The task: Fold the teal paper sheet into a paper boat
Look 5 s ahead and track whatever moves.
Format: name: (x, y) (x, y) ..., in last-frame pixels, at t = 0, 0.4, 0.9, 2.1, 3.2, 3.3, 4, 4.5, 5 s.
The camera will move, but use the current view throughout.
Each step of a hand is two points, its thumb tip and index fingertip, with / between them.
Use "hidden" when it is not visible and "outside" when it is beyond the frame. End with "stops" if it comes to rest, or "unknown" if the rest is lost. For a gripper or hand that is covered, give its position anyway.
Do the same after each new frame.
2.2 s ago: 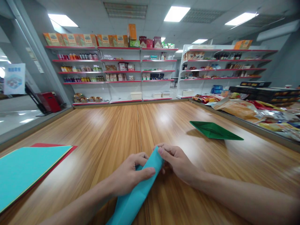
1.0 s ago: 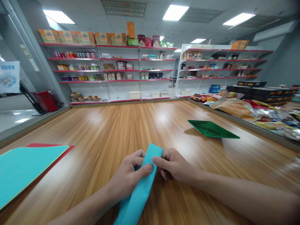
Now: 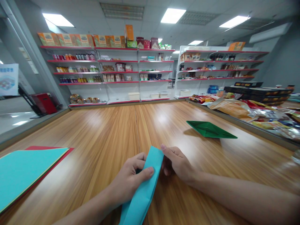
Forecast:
right hand: (162, 144)/(162, 169) (162, 144)/(164, 169) (159, 148)/(163, 174) (158, 152)/(163, 179) (152, 162)/(161, 182) (152, 163)/(160, 178) (153, 162)/(162, 185) (154, 168)/(161, 190) (153, 179)/(160, 192)

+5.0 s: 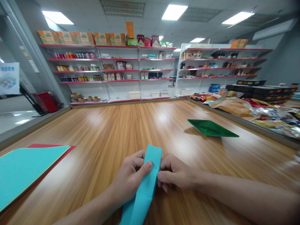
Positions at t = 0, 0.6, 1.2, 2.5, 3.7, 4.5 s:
folded teal paper sheet: (145, 193) (145, 190) (147, 189) (149, 186) (151, 181) (152, 181)
left hand: (156, 162)/(157, 182) (154, 160)/(155, 179) (153, 159)/(154, 178) (155, 161)/(156, 174) (154, 159)/(153, 171) (155, 160)/(152, 175)
right hand: (154, 176)/(161, 190) (153, 173)/(160, 189) (153, 167)/(160, 188) (155, 164)/(164, 186) (156, 164)/(166, 185) (157, 165)/(165, 192)

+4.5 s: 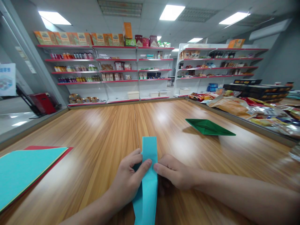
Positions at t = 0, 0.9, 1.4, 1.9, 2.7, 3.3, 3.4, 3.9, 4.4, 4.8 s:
folded teal paper sheet: (149, 181) (148, 184) (147, 188) (145, 194) (146, 190) (148, 181) (147, 178) (147, 178) (142, 168) (145, 172)
left hand: (152, 160)/(149, 175) (152, 163)/(154, 172) (155, 167)/(162, 180) (155, 172)/(159, 183) (153, 166)/(157, 179) (149, 159)/(149, 170) (147, 157)/(148, 168) (145, 156)/(146, 167) (138, 146)/(138, 159) (143, 150)/(144, 159)
right hand: (154, 165)/(162, 192) (153, 167)/(163, 182) (155, 168)/(164, 184) (159, 155)/(163, 170) (155, 156)/(160, 171) (150, 165)/(161, 184) (149, 166)/(161, 184) (149, 167)/(161, 187) (148, 173)/(150, 178) (148, 167)/(156, 180)

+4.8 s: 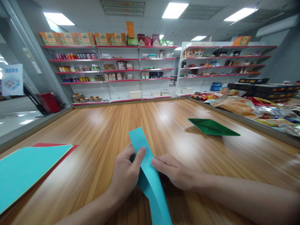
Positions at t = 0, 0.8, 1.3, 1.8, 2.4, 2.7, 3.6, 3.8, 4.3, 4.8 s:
folded teal paper sheet: (149, 170) (150, 174) (147, 171) (146, 169) (146, 168) (145, 167) (140, 162) (141, 162) (135, 162) (136, 164)
left hand: (146, 148)/(147, 157) (146, 151)/(147, 161) (145, 149)/(147, 158) (143, 148)/(144, 157) (141, 146)/(141, 157) (139, 146)/(140, 155) (135, 142)/(135, 151) (133, 142)/(134, 148) (128, 140)/(126, 153) (127, 138)/(123, 155)
right hand: (151, 164)/(159, 178) (150, 168)/(170, 180) (150, 171)/(168, 186) (149, 173)/(170, 183) (149, 172)/(171, 182) (148, 173)/(171, 182) (149, 173)/(168, 193) (150, 177)/(167, 201) (152, 189)/(165, 206) (153, 204)/(167, 210)

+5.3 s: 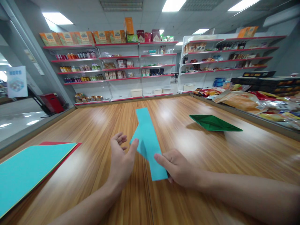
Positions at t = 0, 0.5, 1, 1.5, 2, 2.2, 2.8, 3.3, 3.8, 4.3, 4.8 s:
folded teal paper sheet: (148, 140) (151, 134) (155, 139) (158, 144) (155, 146) (158, 148) (156, 151) (155, 154) (153, 156) (153, 152) (153, 155)
left hand: (136, 137)/(125, 135) (156, 151)/(157, 166) (156, 152)/(155, 173) (158, 159)/(163, 187) (157, 161)/(158, 184) (158, 156)/(164, 175) (156, 158)/(157, 173) (159, 160)/(162, 174) (157, 160)/(159, 175) (157, 155)/(158, 163) (154, 152)/(149, 163)
right hand: (155, 155)/(168, 177) (153, 158)/(162, 178) (156, 173)/(165, 189) (162, 171)/(168, 187) (160, 156)/(169, 175) (160, 162)/(170, 181) (159, 161)/(167, 179) (159, 165)/(167, 178) (161, 171)/(159, 177) (161, 161)/(166, 172) (157, 164)/(162, 176)

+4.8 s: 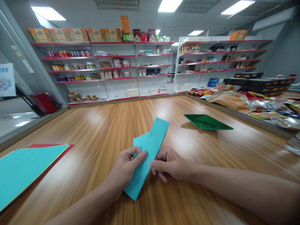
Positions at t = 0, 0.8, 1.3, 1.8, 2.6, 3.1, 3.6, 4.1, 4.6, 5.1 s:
folded teal paper sheet: (147, 155) (147, 159) (147, 163) (147, 165) (145, 162) (146, 161) (148, 158) (149, 159) (146, 154) (149, 156)
left hand: (148, 152)/(143, 163) (151, 155)/(145, 164) (152, 157)/(145, 168) (151, 158)/(143, 168) (149, 156)/(141, 168) (148, 153)/(142, 167) (145, 150)/(139, 165) (145, 148)/(142, 164) (143, 146)/(139, 162) (145, 146)/(141, 162)
right hand: (150, 164)/(155, 175) (153, 165)/(160, 177) (155, 163)/(160, 174) (158, 155)/(166, 170) (160, 141)/(162, 162) (152, 154)/(156, 179) (149, 160)/(159, 192) (147, 168)/(154, 196) (140, 188)/(153, 211) (144, 202)/(157, 224)

